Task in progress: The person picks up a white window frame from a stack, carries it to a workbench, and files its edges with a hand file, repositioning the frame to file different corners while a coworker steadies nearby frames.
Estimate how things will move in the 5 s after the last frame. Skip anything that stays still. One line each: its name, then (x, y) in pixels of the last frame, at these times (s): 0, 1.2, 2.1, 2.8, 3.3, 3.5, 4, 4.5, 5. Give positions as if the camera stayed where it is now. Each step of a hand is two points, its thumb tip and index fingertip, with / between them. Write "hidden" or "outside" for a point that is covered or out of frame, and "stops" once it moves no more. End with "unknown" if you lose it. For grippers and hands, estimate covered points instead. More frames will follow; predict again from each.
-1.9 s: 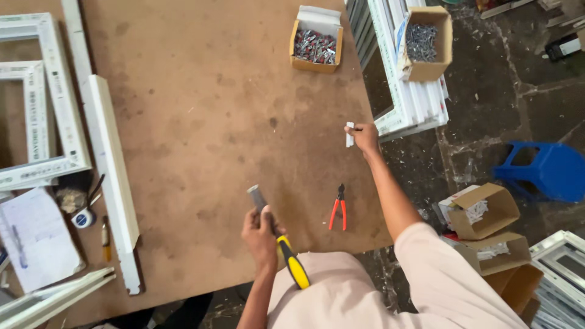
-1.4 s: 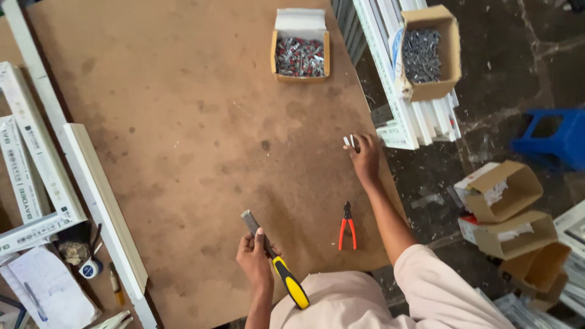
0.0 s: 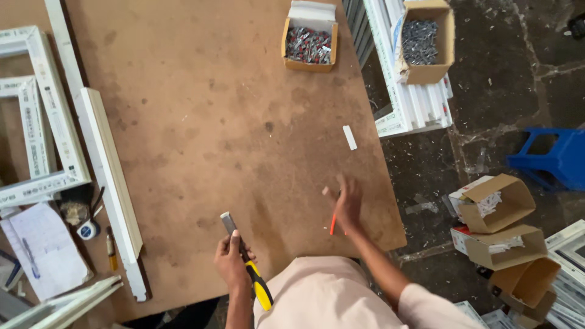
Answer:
yellow-handled file: (247, 261) (245, 186) (292, 187) (305, 215) (332, 250) (333, 256) (332, 254) (328, 248) (287, 199)
large white window frame: (18, 114) (18, 114) outside (102, 123) (237, 187) (257, 204) (289, 225) (291, 222) (302, 219)
left hand: (235, 233)/(239, 237) (153, 152)/(151, 155) outside (152, 245)/(137, 230) (266, 289)/(251, 273) (285, 300)/(272, 282) (334, 307)/(333, 296) (304, 295)/(304, 303) (248, 182)/(232, 181)
right hand: (326, 188)/(341, 173) (238, 202)/(240, 204) (273, 187)/(280, 192) (293, 228)/(300, 235) (322, 258)/(322, 263) (322, 264)/(323, 267) (322, 263)/(327, 266) (322, 260)/(326, 255) (292, 215)/(294, 201)

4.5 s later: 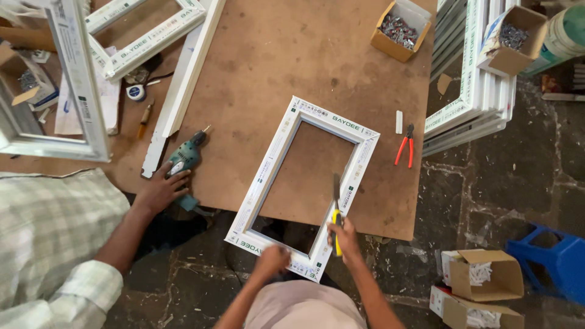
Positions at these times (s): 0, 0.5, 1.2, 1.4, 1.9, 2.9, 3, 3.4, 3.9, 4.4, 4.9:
yellow-handled file: (336, 213) (319, 154) (317, 149) (318, 151) (317, 149) (299, 121) (307, 124) (317, 145) (309, 145) (311, 143) (311, 140)
left hand: (295, 248)/(289, 257) (299, 115)/(284, 110) (311, 134)/(285, 108) (311, 138)/(287, 108) (311, 133)/(287, 109) (296, 115)/(284, 118) (298, 114)/(283, 114) (307, 124)/(281, 108) (308, 127)/(282, 108) (308, 129)/(281, 107) (309, 134)/(283, 108)
right hand: (327, 221)/(331, 220) (318, 168)/(323, 160) (320, 163)/(324, 150) (320, 166)/(325, 151) (318, 162)/(324, 149) (303, 130)/(308, 120) (311, 134)/(310, 131) (319, 159)/(325, 145) (314, 159)/(316, 145) stops

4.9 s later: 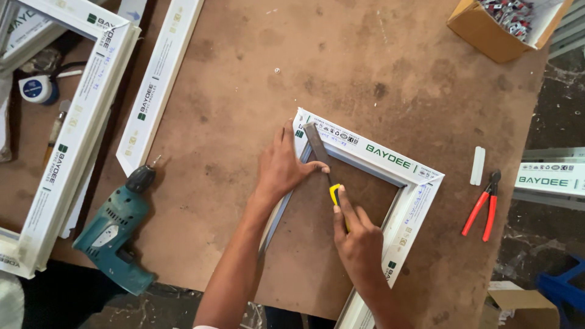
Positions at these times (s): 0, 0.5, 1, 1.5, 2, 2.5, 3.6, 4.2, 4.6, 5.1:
yellow-handled file: (333, 184) (322, 155) (373, 193) (364, 207) (355, 203) (352, 202) (357, 206) (437, 297) (379, 265) (334, 192)
large white window frame: (316, 249) (317, 253) (319, 248) (318, 246) (321, 243) (323, 243) (326, 236) (313, 181) (339, 207) (343, 226)
left hand: (329, 169)/(290, 121) (316, 143)/(291, 125) (309, 135)/(293, 118) (303, 113)/(296, 114) (312, 108)/(302, 94) (293, 72)/(293, 73) (253, 286)/(225, 287) (344, 275)/(313, 270) (369, 317)/(353, 307) (289, 128)/(277, 121)
right hand: (336, 208)/(341, 186) (326, 178)/(330, 157) (363, 223)/(375, 199) (359, 238)/(374, 215) (352, 232)/(366, 209) (350, 231)/(364, 208) (363, 236)/(370, 212) (434, 328)/(433, 312) (382, 297)/(380, 280) (338, 220)/(347, 200)

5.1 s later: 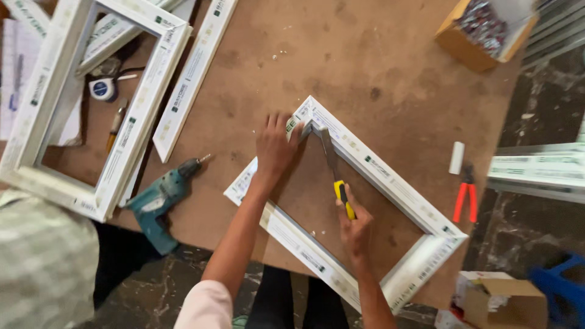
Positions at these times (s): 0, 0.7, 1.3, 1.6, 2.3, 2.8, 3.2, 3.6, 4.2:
yellow-handled file: (336, 179) (323, 184) (320, 183) (321, 184) (319, 182) (318, 176) (318, 169) (315, 142) (326, 179)
large white window frame: (343, 207) (346, 215) (345, 216) (344, 216) (344, 215) (344, 215) (344, 213) (350, 210) (353, 212)
left hand: (300, 125)/(291, 120) (320, 149)/(299, 118) (320, 153)/(298, 119) (320, 153)/(299, 119) (318, 163)/(299, 118) (318, 156)/(299, 118) (319, 145)/(300, 118) (313, 126)/(300, 123) (308, 123)/(305, 120)
right hand: (339, 202)/(348, 186) (324, 207)/(332, 192) (318, 207)/(327, 192) (318, 208)/(328, 192) (316, 206)/(326, 189) (314, 199)/(324, 181) (314, 189)/(324, 172) (310, 164)/(319, 149) (324, 201)/(336, 187)

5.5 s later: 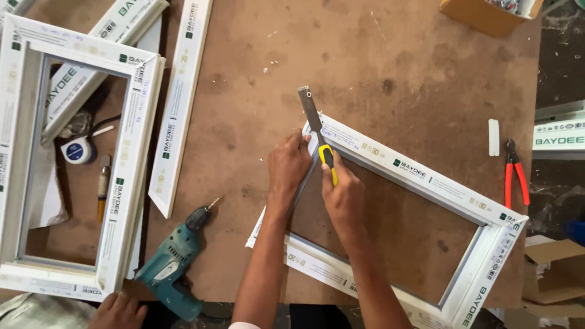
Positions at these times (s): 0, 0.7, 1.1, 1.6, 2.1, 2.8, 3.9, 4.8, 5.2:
yellow-handled file: (323, 143) (336, 174) (336, 179) (341, 179) (341, 174) (370, 192) (444, 216) (438, 213) (436, 213)
large white window frame: (381, 222) (387, 221) (388, 220) (391, 221) (392, 220) (392, 223) (405, 221) (411, 230) (408, 227)
left hand: (306, 135)/(305, 131) (307, 134)/(305, 130) (307, 134)/(307, 133) (310, 134)/(308, 135) (312, 136)/(311, 135) (311, 136)/(310, 132) (344, 126)/(332, 97) (343, 90)/(334, 90) (341, 89)/(328, 91)
right hand: (326, 169)/(334, 154) (339, 199)/(348, 183) (340, 204)/(348, 188) (344, 201)/(352, 184) (344, 198)/(351, 184) (369, 219)/(374, 203) (437, 225)/(455, 217) stops

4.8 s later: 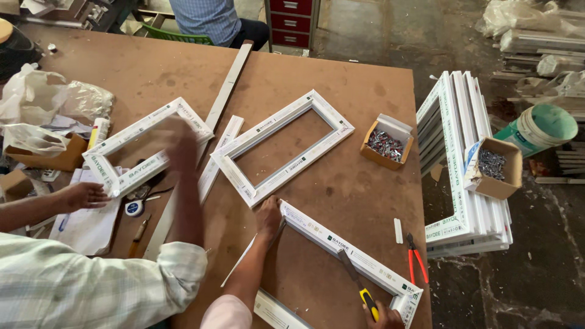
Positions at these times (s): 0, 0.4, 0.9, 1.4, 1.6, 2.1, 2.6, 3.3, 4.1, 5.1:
left hand: (285, 191)/(281, 191) (285, 191)/(279, 192) (286, 188)/(282, 191) (288, 192)/(281, 194) (285, 191)/(283, 193) (287, 195)/(279, 196) (281, 191)/(276, 192) (279, 193)/(275, 196) (297, 209)/(281, 195) (296, 211)/(285, 195)
right hand: (360, 298)/(373, 292) (359, 299)/(372, 294) (358, 299)/(371, 295) (358, 298)/(371, 294) (358, 300)/(370, 293) (357, 301)/(371, 295) (361, 308)/(372, 306) (361, 311)/(372, 311) stops

